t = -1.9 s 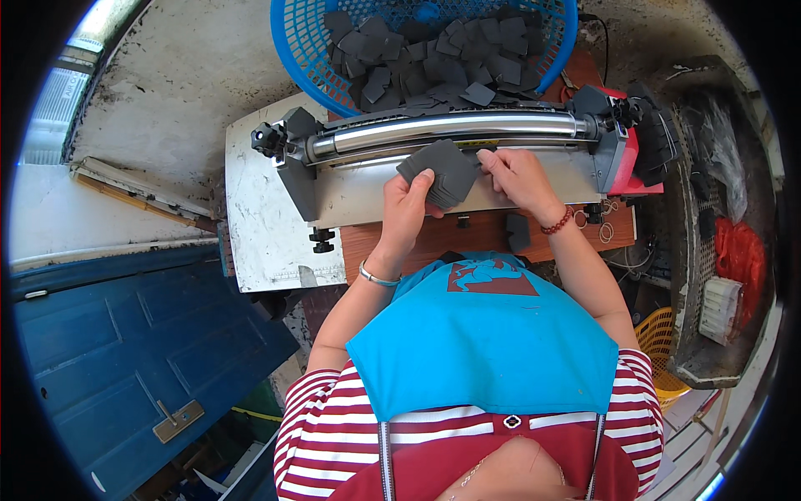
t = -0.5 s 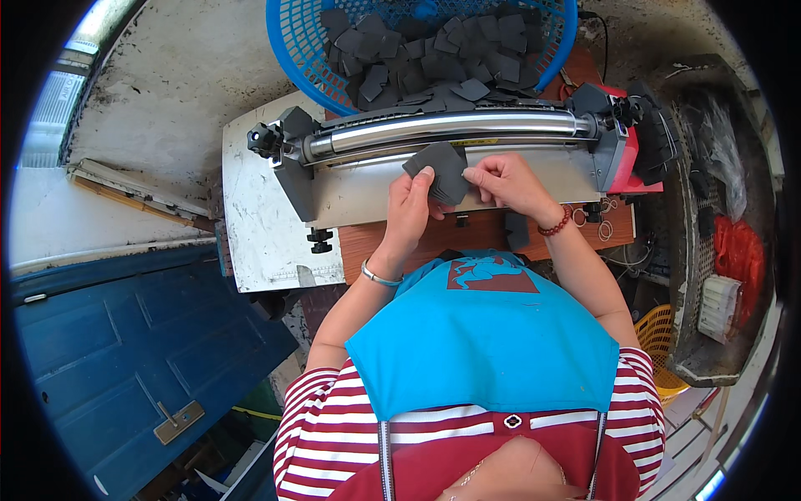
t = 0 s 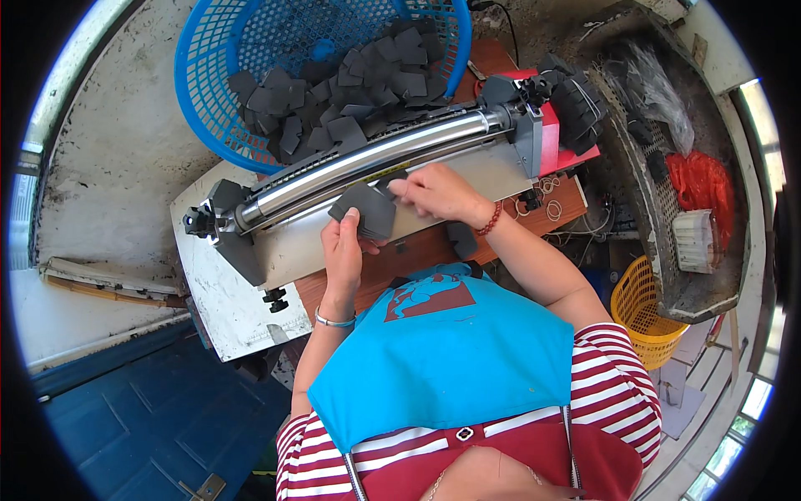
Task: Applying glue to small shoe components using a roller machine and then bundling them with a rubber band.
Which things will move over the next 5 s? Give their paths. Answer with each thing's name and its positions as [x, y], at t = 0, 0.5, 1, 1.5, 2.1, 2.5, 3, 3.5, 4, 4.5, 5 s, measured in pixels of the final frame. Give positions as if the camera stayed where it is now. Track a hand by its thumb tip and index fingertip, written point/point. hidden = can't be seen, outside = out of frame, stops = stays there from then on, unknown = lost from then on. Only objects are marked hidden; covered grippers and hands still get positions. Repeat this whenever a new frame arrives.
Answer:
small stack of dark gray shoe pieces: [365, 210] [374, 211] [363, 212] [347, 221] [398, 197] [389, 204] [373, 216] hidden hidden hidden hidden
notched dark gray shoe piece: hidden [394, 208] [408, 194] hidden hidden hidden hidden hidden hidden hidden hidden
left hand: [350, 210]/[369, 212] [353, 208]/[372, 210] [345, 213]/[355, 218] [337, 215]/[352, 218] [366, 216]/[377, 214] [379, 227]/[390, 228] [363, 234]/[372, 240] [378, 239]/[389, 243] [440, 268]/[440, 259] [452, 255]/[447, 249] [466, 251]/[463, 247]
right hand: [396, 193]/[411, 204] [405, 199]/[423, 214] [412, 189]/[434, 204] [402, 196]/[423, 203] [408, 193]/[430, 207] [405, 196]/[418, 217] [409, 187]/[427, 207] [408, 205]/[426, 218] [463, 224]/[469, 230] [455, 245]/[470, 234] [477, 248]/[465, 246]

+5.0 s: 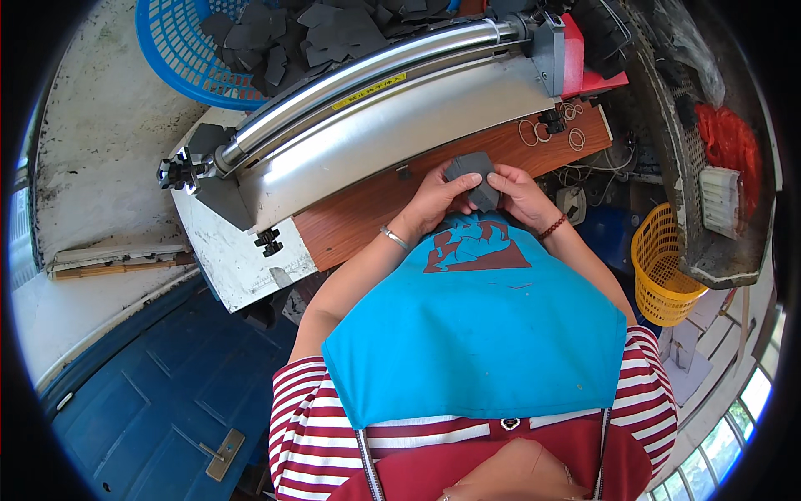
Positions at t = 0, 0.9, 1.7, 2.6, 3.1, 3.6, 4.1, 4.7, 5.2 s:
thick stack of dark gray shoe pieces: [473, 178] [454, 145] [401, 137] [340, 151] [337, 150] [330, 148] [322, 151] stops
left hand: [477, 178]/[475, 174] [458, 142]/[456, 124] [404, 128]/[399, 116] [331, 150]/[332, 137] [330, 150]/[329, 139] [330, 145]/[329, 133] [320, 148]/[316, 137] stops
right hand: [490, 175]/[478, 173] [479, 149]/[468, 131] [451, 140]/[453, 124] [400, 93]/[421, 102] [394, 135]/[412, 149] [374, 135]/[396, 151] [408, 116]/[430, 132] [389, 102]/[413, 118] [400, 127]/[424, 137]

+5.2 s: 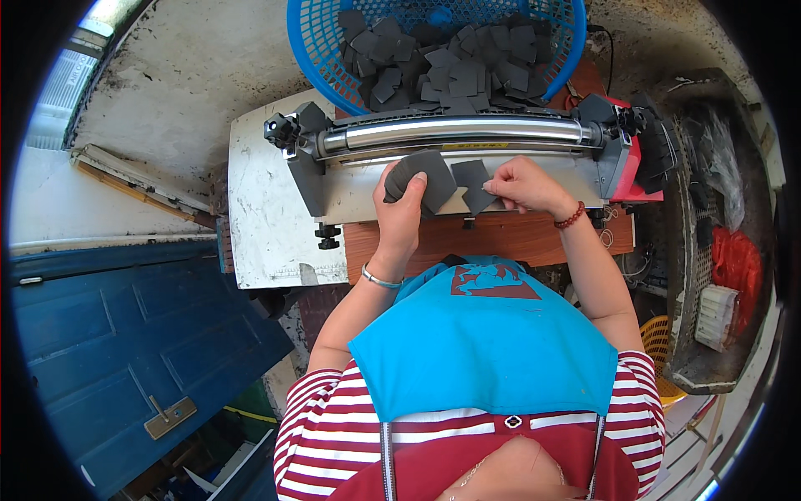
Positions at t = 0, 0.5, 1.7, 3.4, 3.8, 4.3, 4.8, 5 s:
left hand: [422, 176]/[421, 165] [429, 171]/[439, 162] [423, 171]/[427, 164] [429, 172]/[431, 162] [425, 172]/[427, 161] [423, 169]/[427, 156] [425, 167]/[428, 156] [419, 166]/[422, 156]
right hand: [484, 185]/[499, 200] [463, 182]/[469, 196] [473, 167]/[483, 191] [485, 171]/[501, 187] [479, 175]/[490, 195] [473, 174]/[487, 194] [472, 169]/[488, 191] [475, 183]/[491, 201]

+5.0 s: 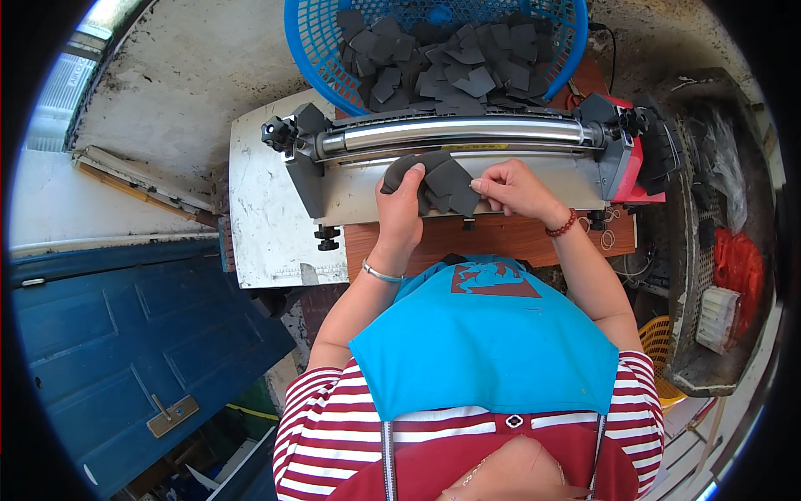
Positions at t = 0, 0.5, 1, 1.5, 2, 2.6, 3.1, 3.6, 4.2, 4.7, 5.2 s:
thick stack of dark gray shoe pieces: [421, 178] [429, 177] [425, 180] [421, 182] [453, 183] [470, 175] [462, 175] [430, 176] stops
left hand: [418, 167]/[421, 157] [423, 166]/[429, 157] [416, 167]/[420, 160] [427, 168]/[435, 160] [460, 167]/[466, 164] [475, 175]/[462, 168] [461, 172]/[470, 174] [432, 170]/[440, 175] [430, 171]/[442, 173] [440, 172]/[450, 173] [433, 173]/[439, 171]
right hand: [475, 184]/[491, 202] [468, 183]/[480, 199] [499, 164]/[511, 186] [493, 171]/[505, 188] [470, 182]/[459, 188] [483, 188]/[481, 196] [498, 184]/[496, 202] [498, 178]/[509, 200] [495, 181]/[510, 200] [480, 185]/[491, 206] [501, 175]/[512, 195]

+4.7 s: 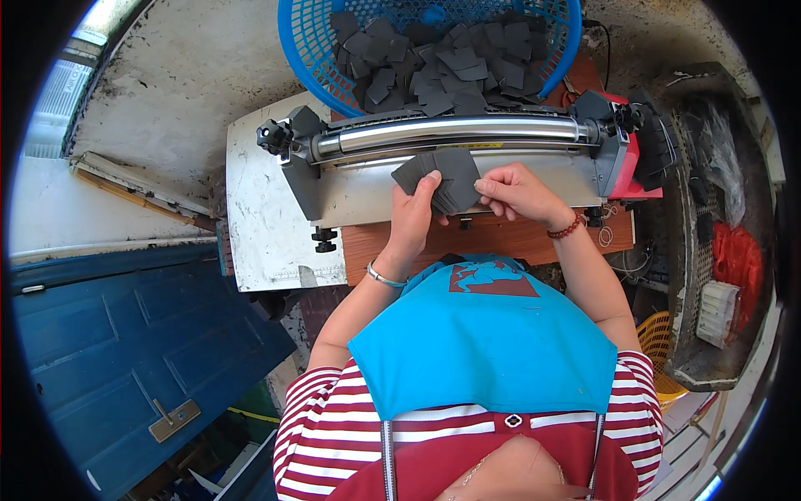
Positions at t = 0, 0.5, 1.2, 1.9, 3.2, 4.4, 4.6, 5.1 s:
left hand: [435, 172]/[446, 173] [429, 172]/[435, 170] [443, 168]/[448, 170] [423, 168]/[436, 167] [420, 172]/[434, 166] [424, 168]/[439, 166] [430, 167]/[442, 164] [415, 167]/[429, 165]
right hand: [476, 184]/[487, 205] [497, 174]/[509, 193] [485, 161]/[500, 185] [487, 173]/[502, 194] [462, 189]/[470, 209] [474, 162]/[483, 185] [470, 173]/[473, 199] [483, 173]/[496, 193]

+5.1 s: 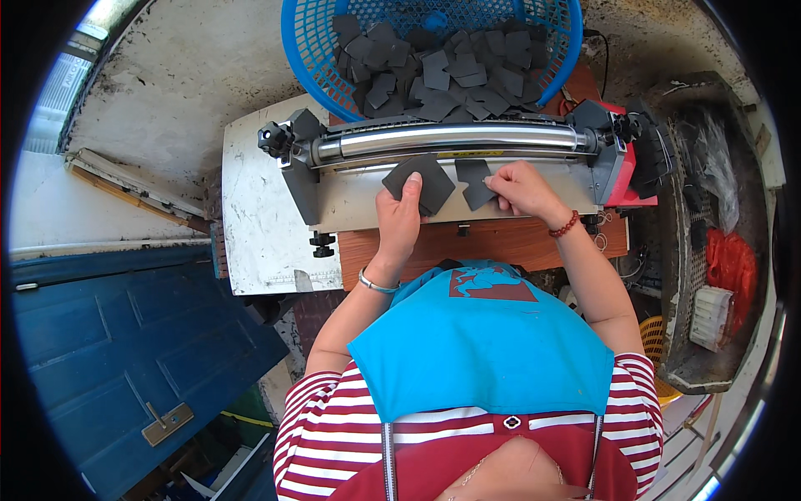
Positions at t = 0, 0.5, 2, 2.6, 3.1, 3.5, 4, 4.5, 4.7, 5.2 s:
thick stack of dark gray shoe pieces: [421, 183] [442, 183] [437, 185] [431, 184] [468, 184] hidden hidden hidden hidden hidden
rubber-banded bundle of dark gray shoe pieces: [651, 157] [651, 157] [651, 157] [651, 157] [651, 157] [651, 157] [649, 153] [658, 173] [619, 226] [576, 214]
left hand: [415, 174]/[429, 172] [429, 174]/[444, 180] [421, 173]/[434, 183] [414, 176]/[425, 191] [429, 183]/[441, 172] [444, 197]/[456, 189] [495, 215]/[504, 210] [560, 221]/[565, 208] [608, 214]/[607, 195] [585, 224]/[592, 218]
right hand: [482, 180]/[494, 201] [465, 186]/[472, 207] [473, 170]/[485, 193] [471, 175]/[486, 198] [482, 181]/[493, 201] [516, 184]/[518, 194] [654, 151]/[675, 141] [666, 185]/[675, 156] [638, 249]/[644, 193] [608, 228]/[615, 217]

